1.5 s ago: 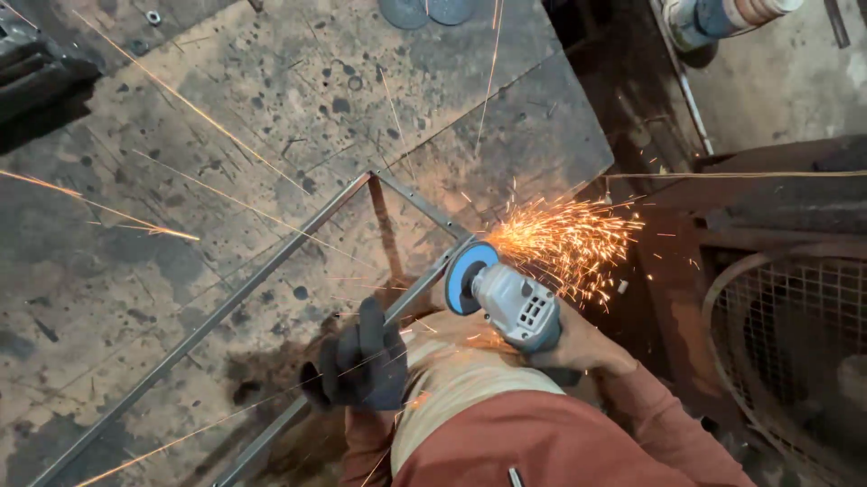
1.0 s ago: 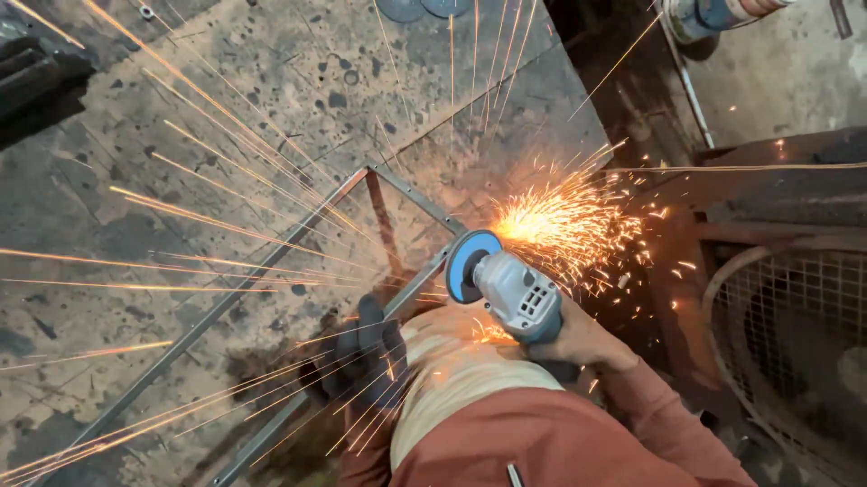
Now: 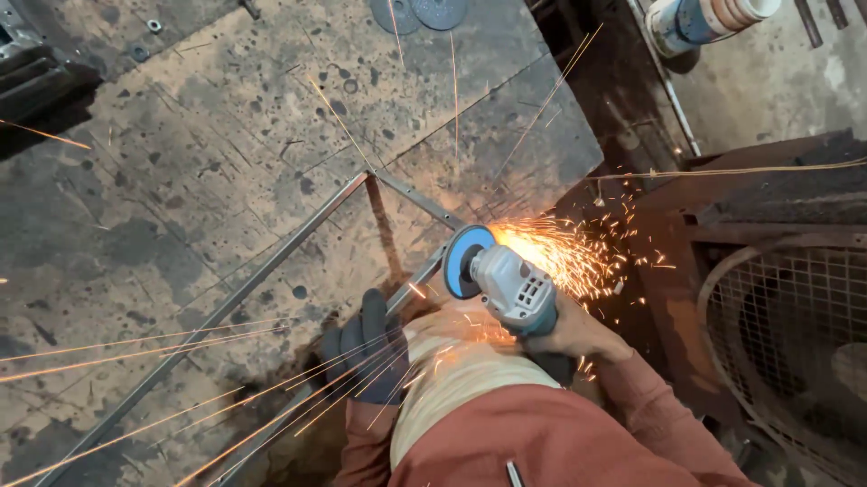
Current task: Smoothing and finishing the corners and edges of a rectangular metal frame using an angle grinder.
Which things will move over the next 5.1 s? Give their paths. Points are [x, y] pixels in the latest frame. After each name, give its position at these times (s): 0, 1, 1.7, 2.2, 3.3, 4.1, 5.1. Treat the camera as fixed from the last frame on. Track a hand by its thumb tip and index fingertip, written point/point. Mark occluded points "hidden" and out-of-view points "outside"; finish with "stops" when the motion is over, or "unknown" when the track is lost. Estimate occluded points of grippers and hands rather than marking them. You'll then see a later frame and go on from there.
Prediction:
angle grinder with blue disc: [516, 292] [519, 293] [529, 291] [518, 285] [546, 161] [478, 190] [482, 212]
rectangular metal frame: [278, 349] [278, 351] [283, 344] [265, 354] outside outside outside
left hand: [389, 310]/[371, 293] [380, 302]/[363, 292] [384, 309]/[372, 299] [381, 301]/[369, 290] [298, 354]/[274, 352] [315, 330]/[278, 347] [342, 331]/[308, 331]
right hand: [522, 351]/[517, 289] [522, 345]/[517, 301] [533, 352]/[530, 303] [529, 341]/[519, 289] [531, 221]/[526, 164] [484, 238]/[459, 214] [504, 253]/[470, 231]

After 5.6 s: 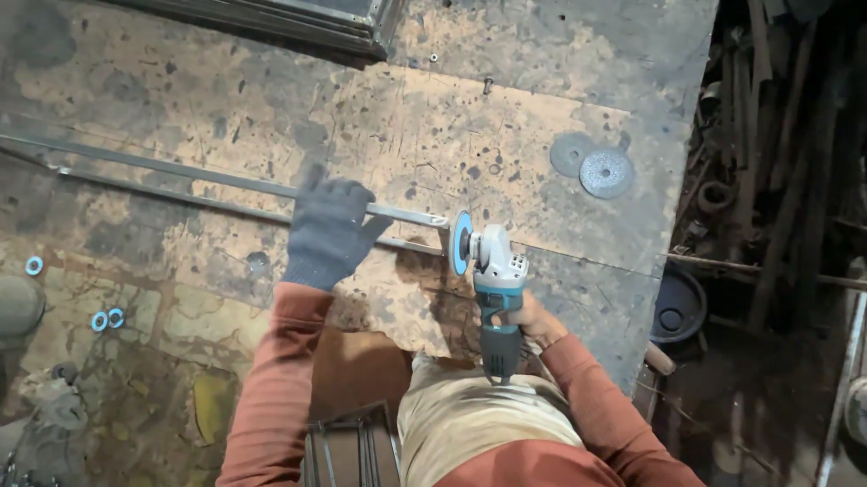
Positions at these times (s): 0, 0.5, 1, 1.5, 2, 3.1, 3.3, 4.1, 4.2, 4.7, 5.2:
rectangular metal frame: [224, 192] [243, 192] [243, 199] [249, 194] [253, 188] [255, 200] [252, 199] [240, 199] [238, 201] [224, 205] [220, 200]
left hand: [384, 217]/[371, 193] [398, 223]/[383, 207] [398, 226]/[386, 215] [399, 222]/[388, 209] [402, 221]/[385, 205] [406, 233]/[389, 218] [411, 235]/[393, 218] [406, 231]/[387, 219] [406, 231]/[387, 217] [401, 227]/[381, 215] [399, 222]/[378, 208]
right hand: [494, 325]/[479, 291] [495, 334]/[474, 298] [492, 336]/[473, 308] [490, 334]/[472, 303] [494, 320]/[474, 293] [493, 337]/[474, 311] [495, 340]/[474, 314] [494, 327]/[473, 297] [496, 320]/[476, 290] [503, 309]/[486, 279] [504, 309]/[487, 277]

